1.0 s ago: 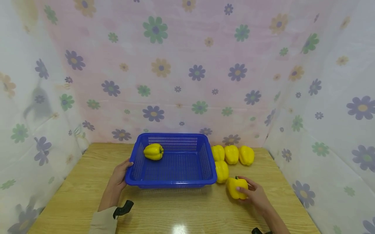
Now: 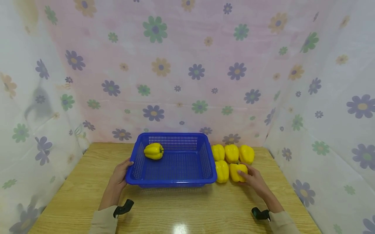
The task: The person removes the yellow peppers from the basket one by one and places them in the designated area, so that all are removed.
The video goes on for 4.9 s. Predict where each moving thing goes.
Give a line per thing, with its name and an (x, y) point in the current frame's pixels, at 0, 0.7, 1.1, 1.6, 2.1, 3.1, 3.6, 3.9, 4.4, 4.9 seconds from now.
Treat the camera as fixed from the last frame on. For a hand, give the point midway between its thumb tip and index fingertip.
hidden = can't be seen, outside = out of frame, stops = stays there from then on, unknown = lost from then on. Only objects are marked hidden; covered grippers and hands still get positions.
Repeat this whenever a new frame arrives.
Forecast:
right hand: (243, 167) (239, 167) (241, 167) (244, 164) (238, 153) (189, 142) (177, 141) (170, 146) (165, 149) (161, 151)

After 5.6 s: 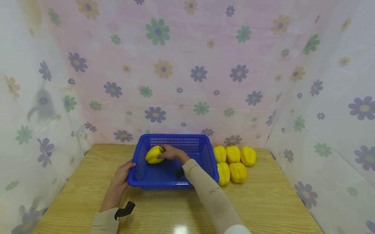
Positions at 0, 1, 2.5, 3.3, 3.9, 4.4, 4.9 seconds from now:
yellow bell pepper: (155, 155) (174, 159) (184, 161) (182, 157) (185, 148) (196, 152) (203, 166)
right hand: (161, 153) (176, 156) (182, 159) (181, 153) (187, 141) (202, 145) (209, 158)

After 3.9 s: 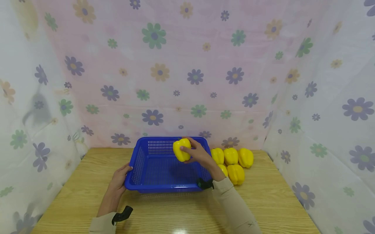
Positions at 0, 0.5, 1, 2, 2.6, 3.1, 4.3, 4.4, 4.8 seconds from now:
yellow bell pepper: (183, 150) (193, 154) (200, 168) (225, 183) (244, 187) (254, 183) (252, 174) stops
right hand: (184, 143) (199, 147) (206, 160) (232, 174) (251, 179) (261, 175) (257, 168) stops

